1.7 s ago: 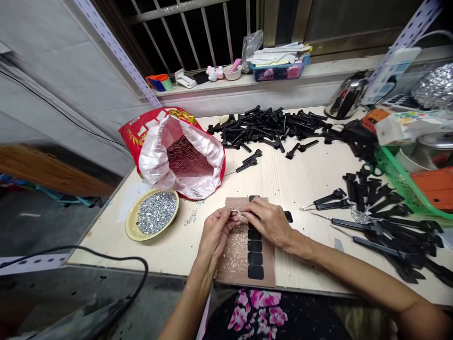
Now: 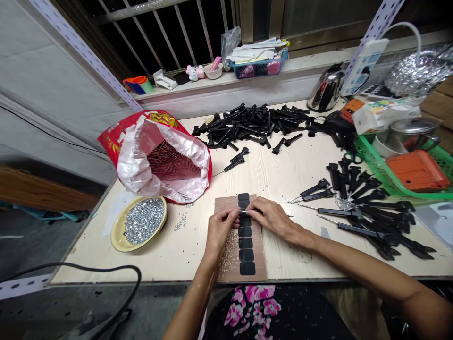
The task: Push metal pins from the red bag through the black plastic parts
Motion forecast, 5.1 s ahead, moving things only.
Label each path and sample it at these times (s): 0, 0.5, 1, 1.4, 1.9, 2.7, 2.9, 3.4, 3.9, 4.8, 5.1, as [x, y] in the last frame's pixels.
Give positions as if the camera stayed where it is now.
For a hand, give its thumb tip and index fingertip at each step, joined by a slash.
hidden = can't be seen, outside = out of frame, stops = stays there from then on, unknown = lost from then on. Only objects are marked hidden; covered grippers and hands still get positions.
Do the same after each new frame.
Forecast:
black plastic part with metal pin: [268, 214] [275, 207] [274, 222] [273, 205] [273, 217] [306, 196] [293, 201] hidden hidden hidden hidden
black plastic part with metal pin: [234, 164] [234, 164] [234, 164] [234, 164] [234, 164] [234, 164] [234, 164] [243, 167] [255, 182] [259, 198] [248, 199]
left hand: [239, 210]/[241, 210] [237, 217]/[237, 205] [235, 217]/[238, 205] [236, 217]/[238, 205] [236, 217]/[237, 205] [232, 218]/[234, 206] [234, 217]/[236, 206] [185, 233]/[183, 224] [200, 213]/[191, 205] [196, 209]/[198, 209] [194, 210]/[197, 211]
right hand: [248, 212]/[247, 214] [254, 211]/[257, 211] [255, 220]/[257, 225] [254, 217]/[257, 222] [252, 227]/[257, 230] [285, 199]/[287, 198] [244, 175]/[246, 175] [231, 175]/[231, 176] [242, 186]/[239, 186] [246, 199]/[239, 197] [235, 202]/[228, 199]

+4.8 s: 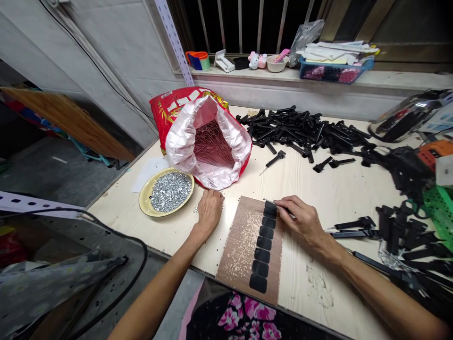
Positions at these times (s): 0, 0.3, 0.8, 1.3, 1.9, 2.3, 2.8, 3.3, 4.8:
black plastic part with metal pin: [293, 212] [282, 209] [269, 210] [280, 212] [288, 216] [284, 220] [290, 219] [288, 222] [288, 225]
left hand: [221, 198]/[221, 198] [218, 198]/[221, 200] [240, 198]/[237, 198] [244, 202]/[242, 196] [253, 208]/[251, 206] [256, 208]/[255, 207] [261, 210]/[258, 210] [264, 210]/[260, 209] [267, 213]/[261, 215]
right hand: [282, 209]/[275, 204] [271, 208]/[263, 203] [255, 209]/[247, 201] [260, 207]/[253, 200] [266, 214]/[262, 212] [267, 213]/[263, 214] [271, 215]/[267, 215] [270, 214]/[269, 218] [268, 215]/[270, 226]

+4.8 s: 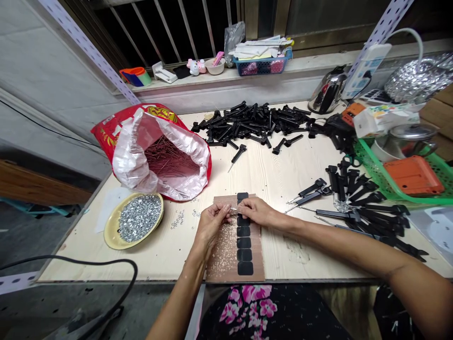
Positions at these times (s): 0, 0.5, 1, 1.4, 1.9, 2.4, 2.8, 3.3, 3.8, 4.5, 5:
black plastic part with metal pin: [258, 211] [260, 207] [261, 204] [261, 202] [260, 204] [261, 203] [263, 203] [261, 206] [262, 202] [266, 204] [269, 207]
right hand: [237, 207]/[243, 217] [238, 207]/[240, 207] [238, 205]/[239, 205] [240, 204]/[243, 207] [238, 205]/[242, 210] [237, 206]/[241, 208] [241, 204]/[243, 208] [239, 204]/[243, 210] [240, 204]/[242, 207] [243, 204]/[244, 205] [243, 204]/[245, 207]

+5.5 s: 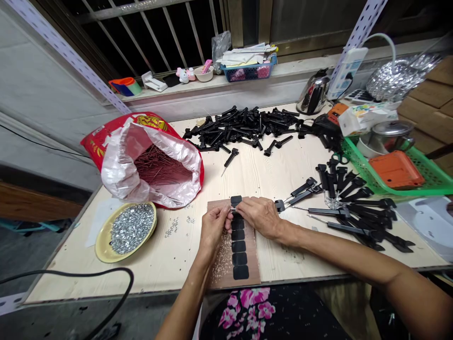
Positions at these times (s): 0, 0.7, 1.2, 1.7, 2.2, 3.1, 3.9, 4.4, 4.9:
black plastic part with metal pin: [263, 208] [268, 209] [266, 207] [267, 212] [269, 218] [268, 211] [268, 230] [266, 237] [268, 225]
left hand: [231, 205]/[232, 216] [231, 211]/[235, 214] [235, 218]/[238, 207] [237, 228]/[241, 216] [240, 233]/[243, 219] [230, 234]/[227, 215] stops
right hand: [240, 209]/[241, 213] [246, 210]/[248, 211] [245, 210]/[248, 211] [248, 217]/[251, 220] [250, 218]/[250, 223] [249, 218]/[252, 224] [249, 239]/[255, 246] [247, 232]/[250, 239] [244, 233]/[251, 234]

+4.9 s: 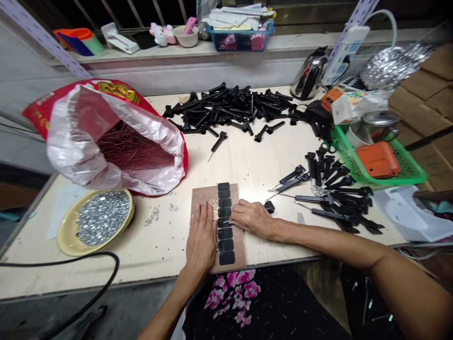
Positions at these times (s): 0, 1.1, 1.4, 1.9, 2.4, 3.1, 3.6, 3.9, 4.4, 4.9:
black plastic part with metal pin: [219, 142] [223, 152] [235, 156] [214, 201] [221, 205] [229, 205] [230, 204] [230, 205] [232, 206] [240, 205]
left hand: [216, 224]/[212, 205] [166, 236]/[169, 222] [169, 215]/[175, 210] [170, 209]/[174, 209] [180, 204]/[182, 203] [194, 206]/[194, 205] [199, 204]/[200, 203] [197, 205]/[198, 203] [199, 206]/[199, 205] [204, 204]/[210, 206]
right hand: [230, 222]/[236, 223] [211, 160]/[211, 162] [218, 160]/[213, 160] [199, 206]/[189, 202] [201, 209]/[189, 204] [209, 207]/[209, 209] [209, 205]/[210, 205] [209, 206]/[210, 207] [211, 208]/[211, 207] [219, 205]/[219, 208]

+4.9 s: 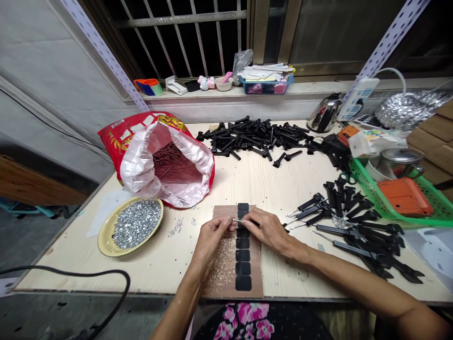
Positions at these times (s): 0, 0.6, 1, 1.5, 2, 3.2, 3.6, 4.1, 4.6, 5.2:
black plastic part with metal pin: [264, 224] [272, 216] [270, 234] [270, 218] [273, 211] [273, 231] [274, 232] [280, 227] [278, 213] [274, 234]
left hand: [232, 219]/[236, 222] [232, 228]/[232, 214] [231, 229]/[232, 214] [231, 230]/[232, 213] [231, 229]/[232, 214] [232, 230]/[232, 215] [248, 234]/[251, 228] [251, 230]/[252, 219] [234, 235]/[233, 218] [234, 234]/[233, 218]
right hand: [244, 222]/[243, 224] [254, 220]/[256, 223] [253, 229]/[255, 237] [255, 220]/[257, 226] [255, 217]/[258, 221] [255, 237]/[256, 236] [255, 231]/[253, 232] [265, 225]/[265, 225] [262, 214]/[266, 216] [257, 230]/[267, 231]

